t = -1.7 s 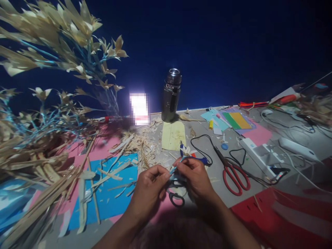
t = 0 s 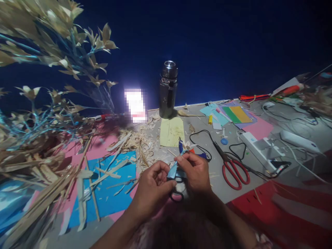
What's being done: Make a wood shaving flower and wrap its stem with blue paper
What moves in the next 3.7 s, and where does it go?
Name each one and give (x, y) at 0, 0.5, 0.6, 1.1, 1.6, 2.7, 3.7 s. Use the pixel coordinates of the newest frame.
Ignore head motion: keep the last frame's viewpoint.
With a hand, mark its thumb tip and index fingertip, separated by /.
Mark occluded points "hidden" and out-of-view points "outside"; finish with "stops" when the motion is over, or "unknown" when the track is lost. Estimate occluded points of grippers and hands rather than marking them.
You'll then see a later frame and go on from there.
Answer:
wood shaving flower with blue paper-wrapped stem: (176, 163) (174, 160) (172, 158) (166, 159) (167, 161) (176, 158) (173, 164)
left hand: (178, 182)/(169, 178) (164, 169)/(166, 177) (161, 167)/(162, 176) (154, 169)/(160, 170) (156, 168)/(162, 170) (144, 161)/(138, 166) (168, 176)/(162, 183)
right hand: (177, 156)/(177, 166) (177, 158)/(172, 165) (178, 158)/(171, 161) (175, 160)/(176, 179) (164, 163)/(166, 169) (171, 161)/(173, 167) (165, 174)/(173, 178)

